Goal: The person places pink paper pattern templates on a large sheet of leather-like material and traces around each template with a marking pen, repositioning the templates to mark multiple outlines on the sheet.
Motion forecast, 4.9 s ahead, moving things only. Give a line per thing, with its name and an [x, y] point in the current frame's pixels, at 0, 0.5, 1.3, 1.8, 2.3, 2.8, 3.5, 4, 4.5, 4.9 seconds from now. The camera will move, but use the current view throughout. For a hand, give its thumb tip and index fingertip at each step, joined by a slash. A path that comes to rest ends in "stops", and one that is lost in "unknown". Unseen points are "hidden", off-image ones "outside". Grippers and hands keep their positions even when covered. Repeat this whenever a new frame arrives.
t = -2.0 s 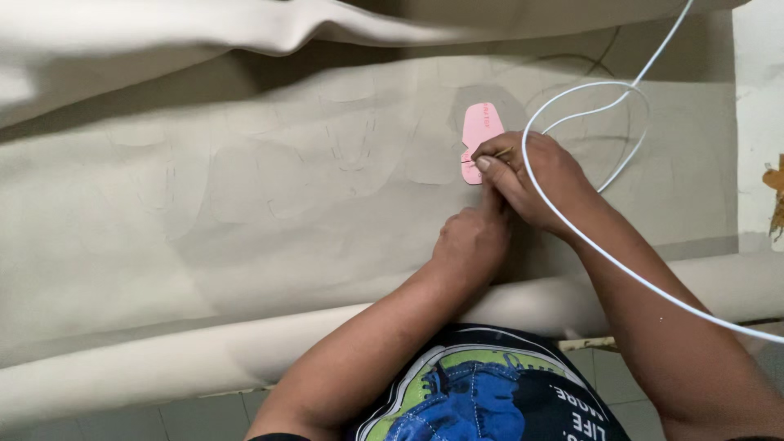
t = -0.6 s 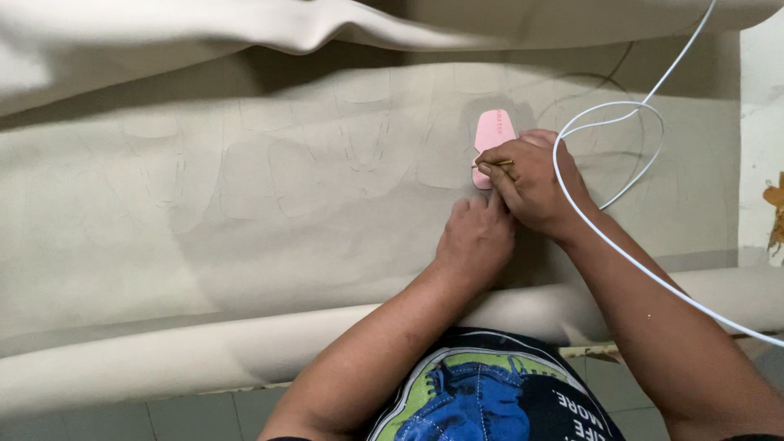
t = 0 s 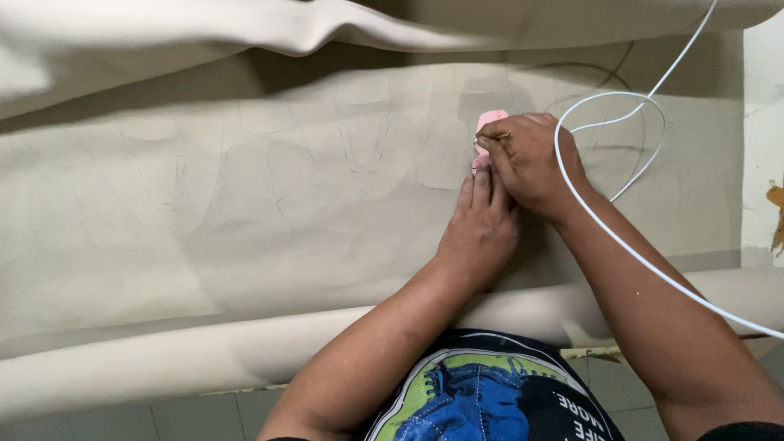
pink paper pattern template: [488, 137] [487, 147] [490, 157] [482, 164] [479, 166] [475, 168] [462, 172] [455, 165] [459, 161] [513, 164]
thin gold marking pen: [495, 138] [503, 114] [523, 120] [530, 179] [514, 189] [522, 198] [464, 230] [448, 218] [498, 174] hidden
left hand: [511, 214]/[508, 179] [509, 213]/[507, 186] [483, 204]/[497, 201] [475, 212]/[487, 207] [473, 213]/[483, 208] [456, 199]/[470, 187] [443, 200]/[454, 195] [433, 198]/[444, 187] [431, 192]/[441, 146] [428, 227]/[425, 174]
right hand: [484, 143]/[484, 139] [489, 122]/[491, 124] [506, 126]/[505, 122] [517, 177]/[514, 177] [505, 189]/[505, 188] [510, 196]/[508, 198] [456, 228]/[456, 222] [437, 217]/[435, 208] [498, 184]/[490, 170] [517, 188]/[528, 175]

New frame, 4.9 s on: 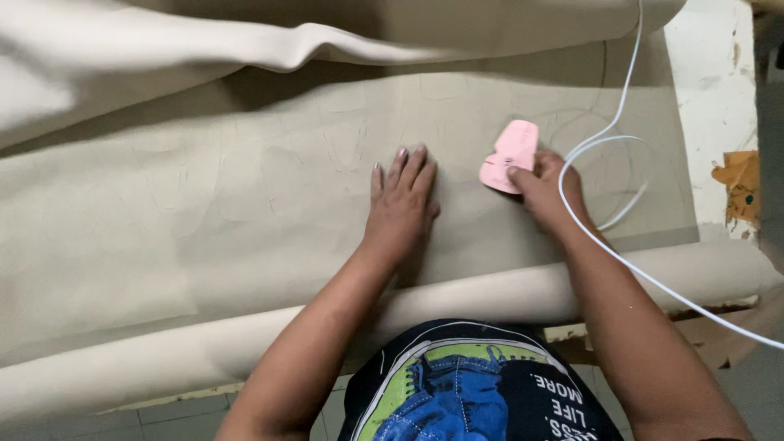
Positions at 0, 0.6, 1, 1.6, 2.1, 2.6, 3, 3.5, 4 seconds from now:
pink paper pattern template: [510, 157] [634, 169] [718, 196] [581, 211] [567, 178] [470, 240] stops
thin gold marking pen: hidden hidden hidden hidden hidden [504, 187] [461, 137] [451, 137] [520, 124]
left hand: [437, 211]/[432, 161] [429, 311]/[421, 294] [438, 305]/[429, 287] [433, 304]/[417, 289] [430, 297]/[416, 286] [415, 298]/[392, 275] [412, 291]/[391, 276] [406, 289]/[385, 273] [411, 287]/[390, 270]
right hand: [515, 174]/[524, 164] [655, 185]/[677, 155] [760, 204]/[756, 182] [631, 225]/[623, 209] [589, 195]/[599, 163] [500, 153]/[491, 158] [449, 146]/[445, 140] [436, 149]/[438, 145] [498, 132]/[499, 125]

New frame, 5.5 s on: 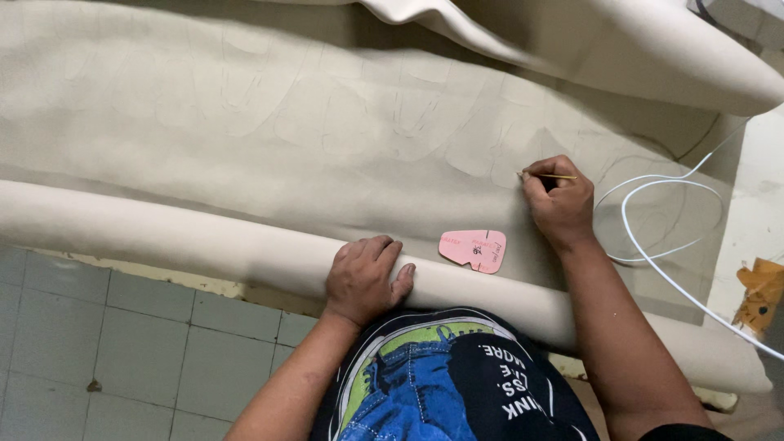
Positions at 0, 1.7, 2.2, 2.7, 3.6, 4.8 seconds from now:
pink paper pattern template: [473, 250] [460, 250] [461, 248] [449, 262] [525, 341] [303, 236]
right hand: [526, 173]/[531, 171] [456, 258]/[476, 246] [454, 256]/[475, 248] [447, 267]/[469, 263] [519, 354]/[526, 356] [281, 260]/[287, 246]

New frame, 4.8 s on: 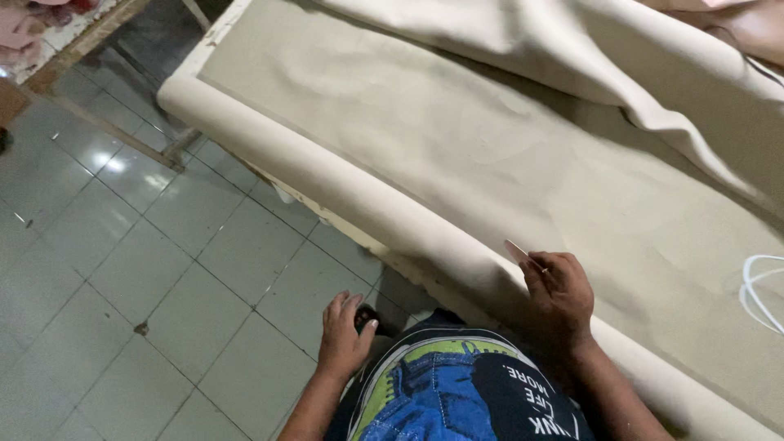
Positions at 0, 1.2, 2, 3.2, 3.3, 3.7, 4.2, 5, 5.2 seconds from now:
pink paper pattern template: [522, 256] [349, 117] [383, 126] [351, 121] [325, 119] [261, 100] [236, 65] [224, 52] [225, 52]
thin gold marking pen: hidden [365, 105] [402, 130] [368, 120] [343, 119] [278, 87] [253, 65] [230, 63] [232, 64]
left hand: [373, 322]/[358, 294] [202, 164]/[198, 156] [203, 83]/[201, 77] [198, 81]/[197, 93] [198, 84]/[194, 95] [192, 92]/[194, 87] [206, 82]/[206, 67] [207, 72]/[209, 56] [207, 72]/[209, 56]
right hand: [524, 263]/[530, 254] [352, 113]/[364, 106] [382, 128]/[399, 127] [353, 119]/[368, 120] [328, 118]/[345, 119] [264, 89]/[280, 98] [239, 67]/[253, 68] [222, 67]/[233, 58] [224, 69]/[234, 58]

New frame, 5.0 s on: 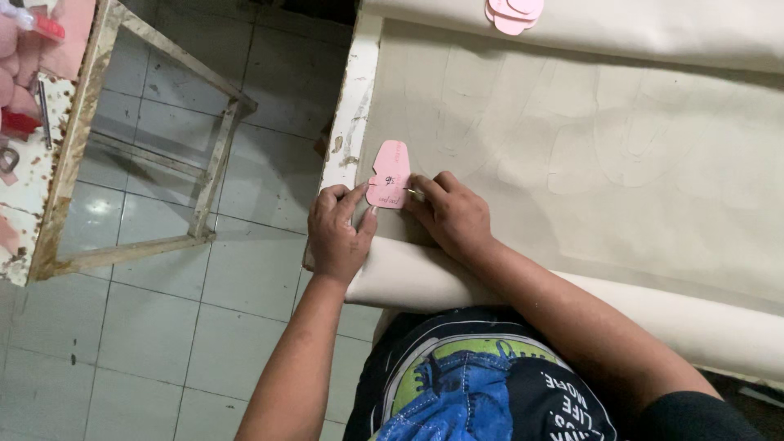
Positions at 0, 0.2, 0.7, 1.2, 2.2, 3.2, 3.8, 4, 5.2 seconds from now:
pink paper pattern template: [390, 174] [389, 174] [394, 177] [397, 178] [407, 170] [413, 163] [416, 165] [415, 170] [421, 222]
thin gold marking pen: [414, 192] [415, 192] [419, 194] [425, 201] [432, 206] [447, 231] [445, 221] [444, 229] hidden
left hand: [373, 212]/[366, 186] [374, 211]/[366, 187] [373, 214]/[359, 191] [382, 215]/[373, 193] [391, 210]/[384, 186] [392, 202]/[385, 182] [414, 199]/[394, 173] [409, 196]/[394, 177] [397, 224]/[399, 214]
right hand: [407, 203]/[412, 183] [407, 203]/[413, 181] [411, 208]/[419, 183] [418, 207]/[423, 187] [434, 212]/[431, 198] [447, 233]/[436, 195] [441, 231]/[437, 188] [437, 238]/[432, 200] [442, 205]/[437, 198]

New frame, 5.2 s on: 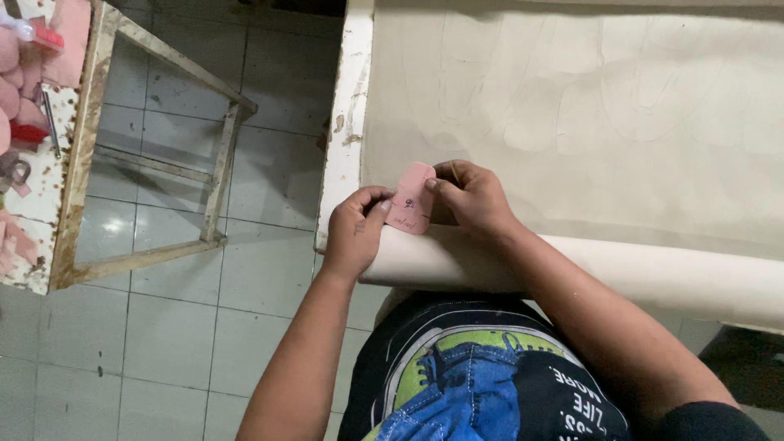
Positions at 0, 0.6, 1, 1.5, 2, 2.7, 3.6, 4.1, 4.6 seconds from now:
pink paper pattern template: [412, 198] [404, 183] [397, 180] [400, 182] [398, 182] [394, 183] [387, 178] [376, 170] [375, 204]
thin gold marking pen: hidden [414, 219] [425, 188] [421, 192] [421, 178] [423, 178] [416, 162] hidden hidden
left hand: [387, 202]/[389, 192] [386, 213]/[377, 198] [384, 210]/[377, 199] [385, 211]/[377, 198] [387, 224]/[372, 200] [386, 223]/[372, 203] [395, 210]/[387, 202] [430, 224]/[424, 200] [427, 220]/[415, 205]
right hand: [430, 178]/[426, 173] [421, 218]/[413, 206] [424, 198]/[419, 176] [415, 212]/[415, 184] [416, 196]/[420, 167] [410, 198]/[428, 156] [408, 178]/[410, 159] [361, 202]/[365, 197] [363, 195]/[367, 189]

